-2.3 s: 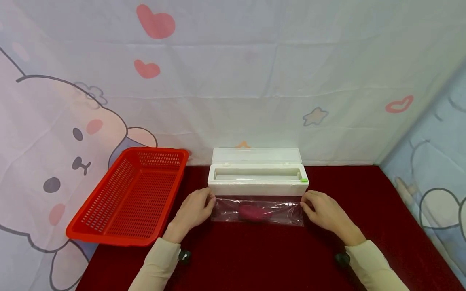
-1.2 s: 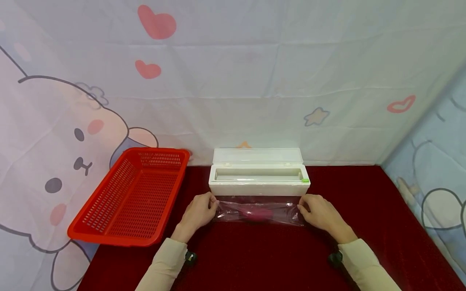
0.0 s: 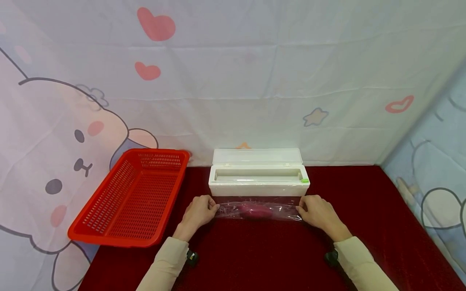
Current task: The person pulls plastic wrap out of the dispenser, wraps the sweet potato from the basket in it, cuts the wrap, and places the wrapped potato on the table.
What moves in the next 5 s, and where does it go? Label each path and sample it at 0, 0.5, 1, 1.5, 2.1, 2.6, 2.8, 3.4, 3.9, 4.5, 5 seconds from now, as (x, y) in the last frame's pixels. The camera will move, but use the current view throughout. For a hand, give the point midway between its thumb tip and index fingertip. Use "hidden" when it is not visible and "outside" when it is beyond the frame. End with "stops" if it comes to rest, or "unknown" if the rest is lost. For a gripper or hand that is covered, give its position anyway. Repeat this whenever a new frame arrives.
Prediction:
left hand: (215, 204) (214, 204) (210, 203) (210, 199) (220, 193) (227, 191) (231, 190) (243, 186) (253, 186) (264, 181) (268, 178)
right hand: (294, 205) (295, 205) (297, 203) (298, 200) (301, 192) (302, 187) (302, 185) (299, 180) stops

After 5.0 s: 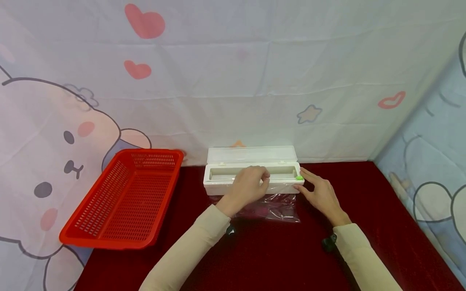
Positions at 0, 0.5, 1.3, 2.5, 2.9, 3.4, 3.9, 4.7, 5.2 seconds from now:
left hand: (263, 176) (274, 171) (289, 171) (294, 175) (292, 175) (289, 177) (287, 177) stops

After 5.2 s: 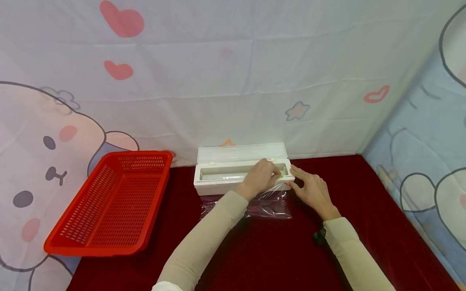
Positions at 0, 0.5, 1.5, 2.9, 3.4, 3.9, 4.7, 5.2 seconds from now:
green slide cutter: (281, 175) (279, 176) (276, 176) (275, 176) (272, 176) (271, 176) (267, 176) (263, 176)
left hand: (275, 174) (273, 174) (272, 175) (270, 174) (268, 175) (267, 175) (263, 175) (259, 175)

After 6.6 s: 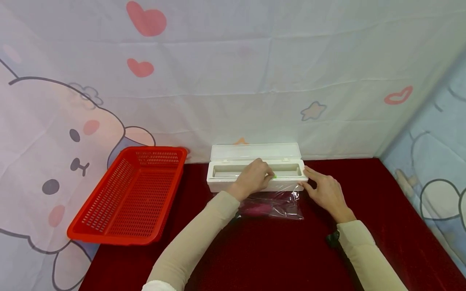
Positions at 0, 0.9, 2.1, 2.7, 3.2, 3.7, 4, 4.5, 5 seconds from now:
green slide cutter: (273, 176) (261, 176) (255, 176) (250, 177) (248, 177) (241, 177) (240, 176) (235, 177) (233, 177)
left hand: (269, 175) (259, 175) (253, 175) (247, 175) (246, 175) (239, 175) (239, 175) (232, 175) (231, 176)

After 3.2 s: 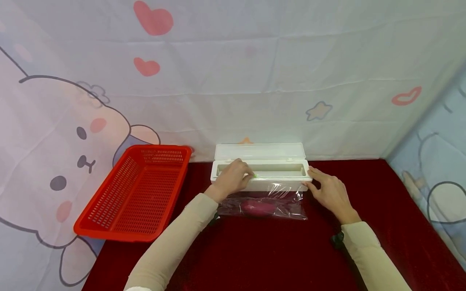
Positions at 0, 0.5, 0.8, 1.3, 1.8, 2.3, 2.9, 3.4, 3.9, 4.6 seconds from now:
green slide cutter: (252, 176) (244, 176) (244, 176) (239, 177) (237, 176) (235, 176) (232, 176) (223, 176) (215, 176) (215, 176)
left hand: (250, 174) (243, 175) (243, 175) (236, 175) (235, 175) (233, 175) (231, 175) (222, 174) (213, 174) (214, 175)

